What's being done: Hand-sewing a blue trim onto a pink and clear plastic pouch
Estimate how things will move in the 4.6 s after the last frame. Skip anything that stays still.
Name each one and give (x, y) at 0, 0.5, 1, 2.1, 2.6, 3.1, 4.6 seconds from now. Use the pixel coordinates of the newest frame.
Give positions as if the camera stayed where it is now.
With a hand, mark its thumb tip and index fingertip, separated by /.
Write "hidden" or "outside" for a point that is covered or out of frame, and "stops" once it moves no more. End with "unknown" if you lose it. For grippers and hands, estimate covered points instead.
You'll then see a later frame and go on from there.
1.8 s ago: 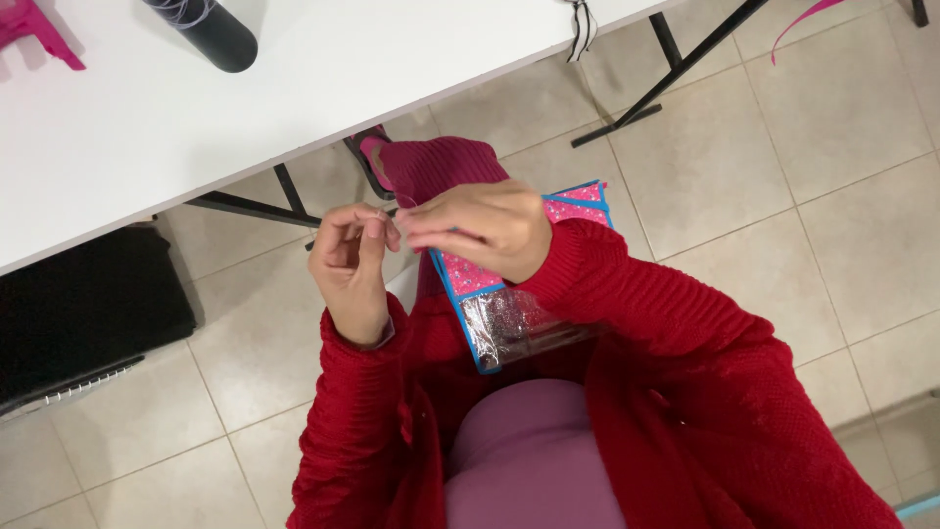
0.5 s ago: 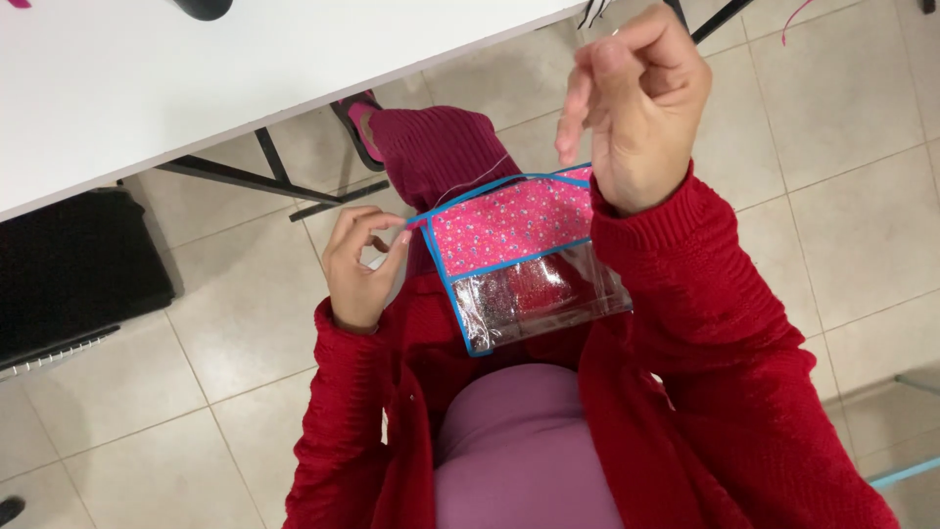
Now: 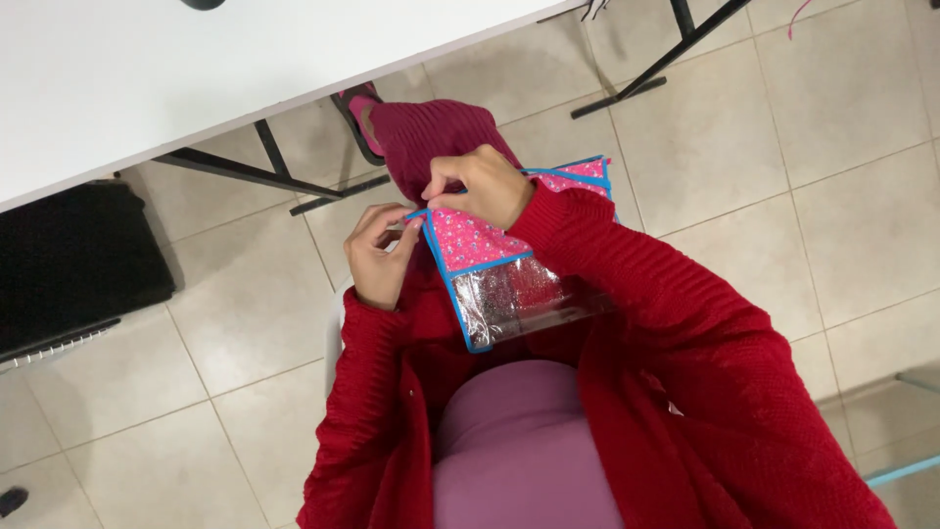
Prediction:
right hand: (428, 207)/(431, 194) (424, 221)/(425, 211) (418, 220)/(425, 213) (423, 218)/(431, 216) (422, 215)/(429, 219) (418, 196)/(409, 204) (412, 189)/(415, 204)

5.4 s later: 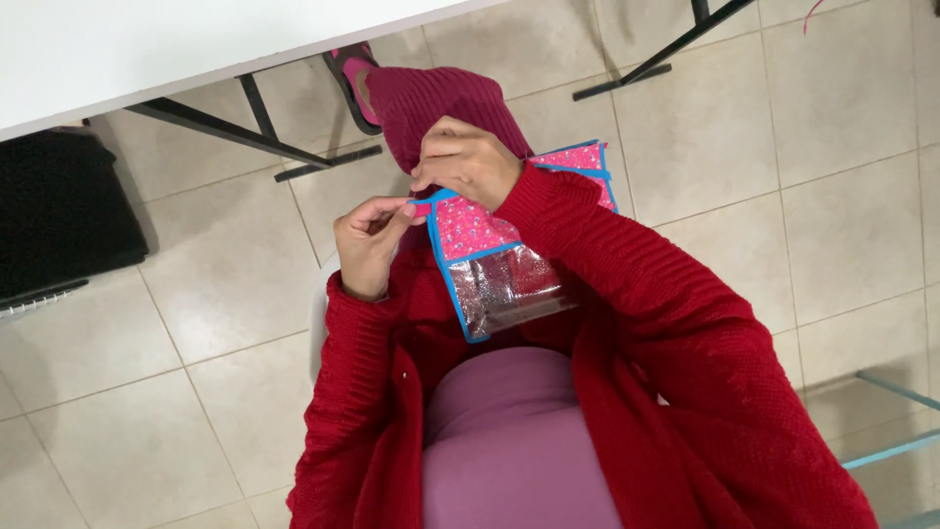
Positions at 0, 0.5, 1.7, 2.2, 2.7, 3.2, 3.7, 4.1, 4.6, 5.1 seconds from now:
pink and clear plastic pouch with blue trim: (517, 248) (518, 248) (508, 261) (505, 264) (515, 235) (502, 260) (501, 242) (501, 242) (500, 240) (495, 251)
sewing needle with white thread: hidden hidden hidden (389, 223) (424, 333) (422, 201) (394, 183) (395, 186) hidden hidden
left hand: (415, 206)/(416, 201) (415, 211)/(416, 204) (398, 212)/(392, 206) (399, 218)/(394, 216) (387, 202)/(385, 198) (389, 202)/(387, 196) (391, 205)/(391, 200) (391, 205)/(390, 199) (393, 203)/(393, 198) (393, 209)/(393, 206)
right hand: (417, 175)/(416, 190) (418, 183)/(415, 196) (392, 220)/(390, 210) (387, 232)/(395, 224) (433, 351)/(410, 352) (429, 204)/(422, 203) (397, 170)/(398, 176) (395, 172)/(395, 180) (388, 184)/(384, 194) (382, 202)/(379, 204)

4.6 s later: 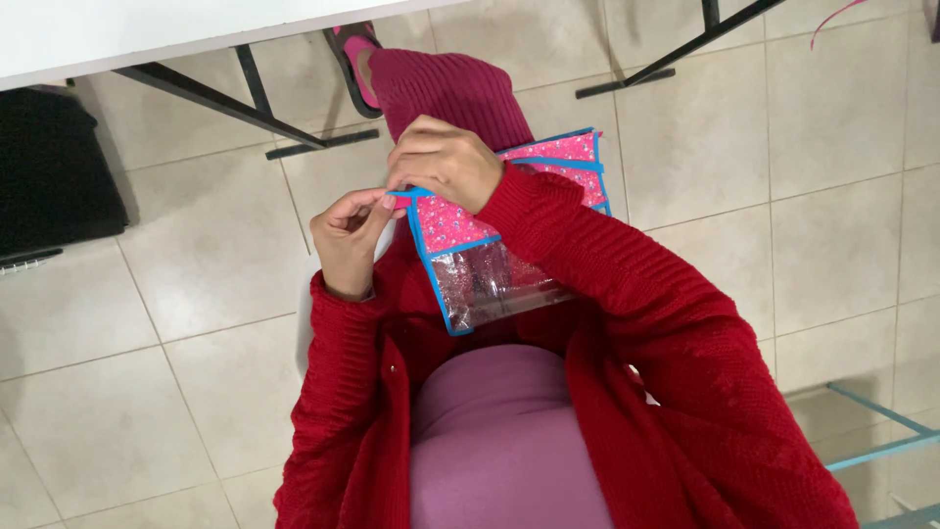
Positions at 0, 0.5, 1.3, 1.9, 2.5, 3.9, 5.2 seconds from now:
pink and clear plastic pouch with blue trim: (499, 242) (492, 253) (511, 235) (500, 253) (509, 242) (506, 243) (517, 226)
sewing needle with white thread: hidden hidden (420, 390) (411, 184) (407, 190) (402, 196) (409, 203)
right hand: (389, 178)/(384, 187) (381, 196)/(379, 198) (418, 389)/(410, 399) (409, 198)/(408, 181) (404, 192)/(415, 189) (404, 191)/(414, 192) (413, 211)/(413, 211)

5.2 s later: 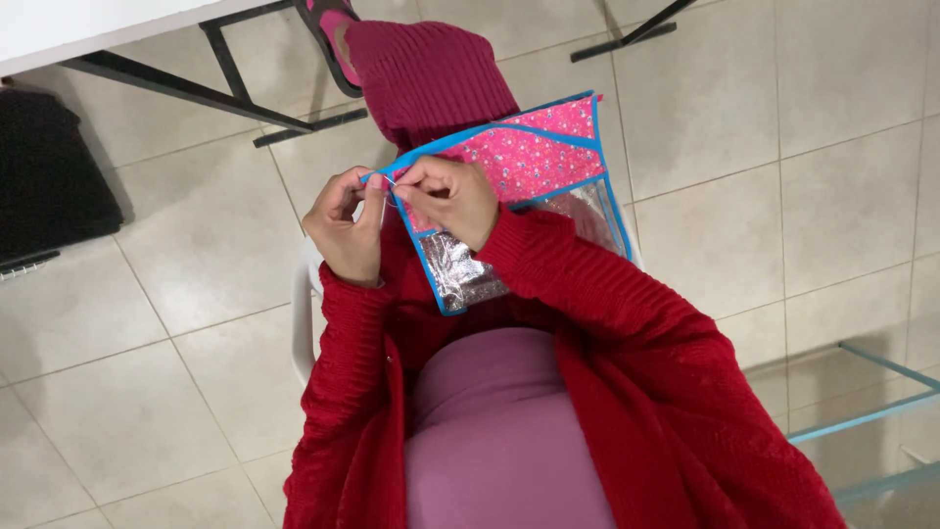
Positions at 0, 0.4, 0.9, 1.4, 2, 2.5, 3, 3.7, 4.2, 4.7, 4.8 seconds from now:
pink and clear plastic pouch with blue trim: (507, 201) (506, 203) (506, 200) (508, 199) (507, 201) (507, 202) (485, 226) (486, 226) (485, 233) stops
sewing needle with white thread: (392, 184) (392, 186) (390, 180) (389, 192) (398, 191) (393, 181) (391, 151) (394, 169) (401, 184) (401, 191) (399, 192)
left hand: (376, 174)/(374, 172) (376, 175)/(374, 173) (380, 178)/(380, 176) (378, 176)/(378, 172) (377, 173)/(378, 173) (381, 177)/(383, 173) (376, 176)/(380, 175) (385, 180)/(381, 173) (389, 183)/(386, 192) (396, 197)/(396, 197) (389, 194)/(391, 194)
right hand: (397, 192)/(397, 192) (399, 193)/(395, 195) (393, 180)/(393, 188) (394, 199)/(400, 211) (404, 196)/(413, 217) (399, 187)/(407, 205) (393, 153)/(389, 146) (392, 165)/(397, 164) (407, 193)/(408, 191) (411, 189)/(411, 194) (407, 179)/(406, 181)

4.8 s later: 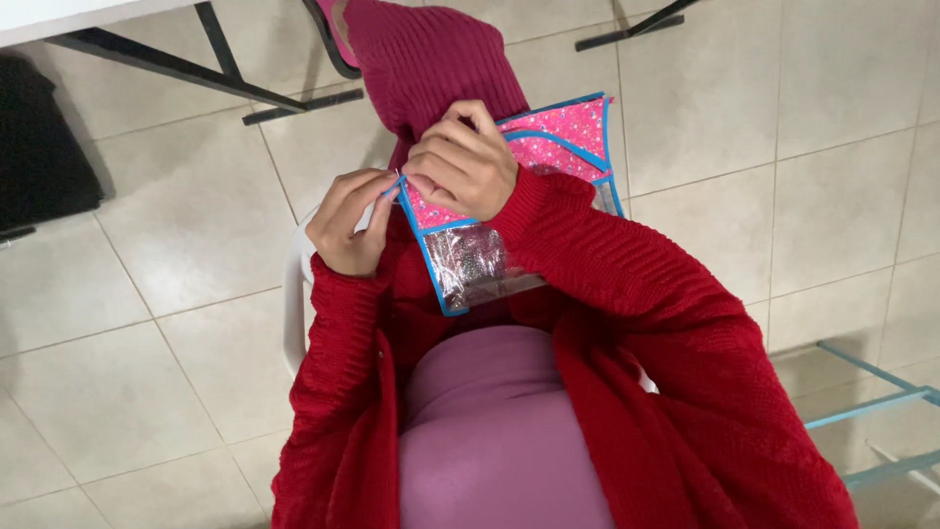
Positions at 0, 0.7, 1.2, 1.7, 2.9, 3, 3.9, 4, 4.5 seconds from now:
pink and clear plastic pouch with blue trim: (491, 229) (487, 227) (505, 211) stops
sewing needle with white thread: (402, 179) (391, 187) (429, 148) (386, 117) (399, 150) stops
left hand: (392, 182)/(394, 182) (380, 168)/(379, 166) (382, 166)/(382, 164) (384, 166)/(386, 166) (376, 169)/(375, 165) (375, 167)/(374, 163) (394, 157)/(392, 157) stops
right hand: (411, 167)/(410, 169) (390, 194)/(392, 157) (432, 146)/(435, 142) (380, 88)/(385, 98) (406, 167)/(406, 145) (404, 143)/(410, 144) (404, 143)/(412, 150) (402, 148)/(409, 149) (402, 154)/(412, 151)

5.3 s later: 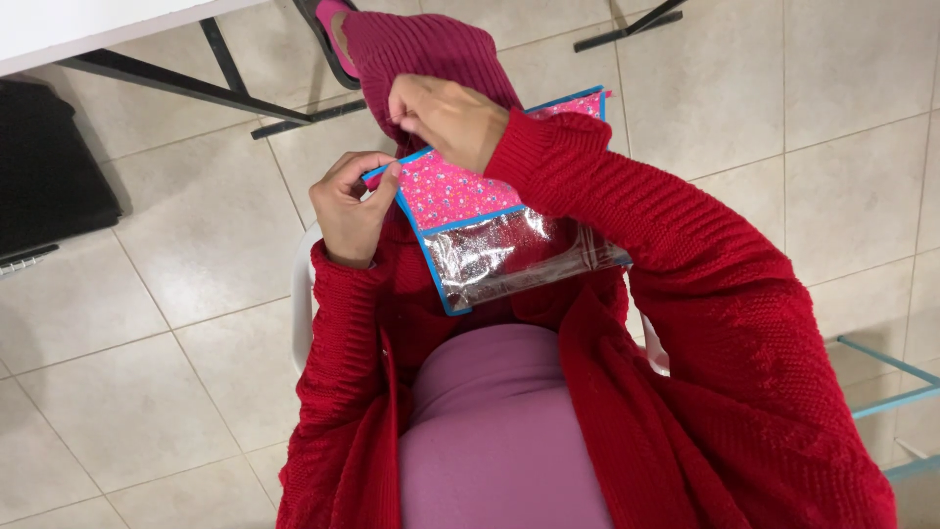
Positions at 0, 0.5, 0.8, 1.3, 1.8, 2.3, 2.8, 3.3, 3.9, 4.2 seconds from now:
pink and clear plastic pouch with blue trim: (504, 209) (503, 208) (504, 208) (504, 210) (503, 210) (503, 210) (504, 211) (493, 229) (505, 204) (506, 188)
sewing needle with white thread: (399, 125) (402, 149) (402, 149) hidden hidden hidden hidden hidden (446, 325) (443, 231)
left hand: (396, 164)/(396, 164) (393, 164)/(395, 162) (395, 165)/(395, 163) (393, 166)/(395, 166) (393, 168)/(397, 167) (397, 171)/(399, 169) (395, 168)/(396, 165) (389, 167)/(394, 163) (387, 161)/(384, 152) (381, 164)/(372, 151)
right hand: (409, 118)/(405, 120) (407, 137)/(399, 146) (403, 137)/(401, 147) (403, 133)/(406, 143) (399, 136)/(406, 146) (398, 152)/(404, 157) (393, 154)/(401, 157) (380, 189)/(384, 191) (455, 326)/(428, 336) (451, 237)/(434, 234)

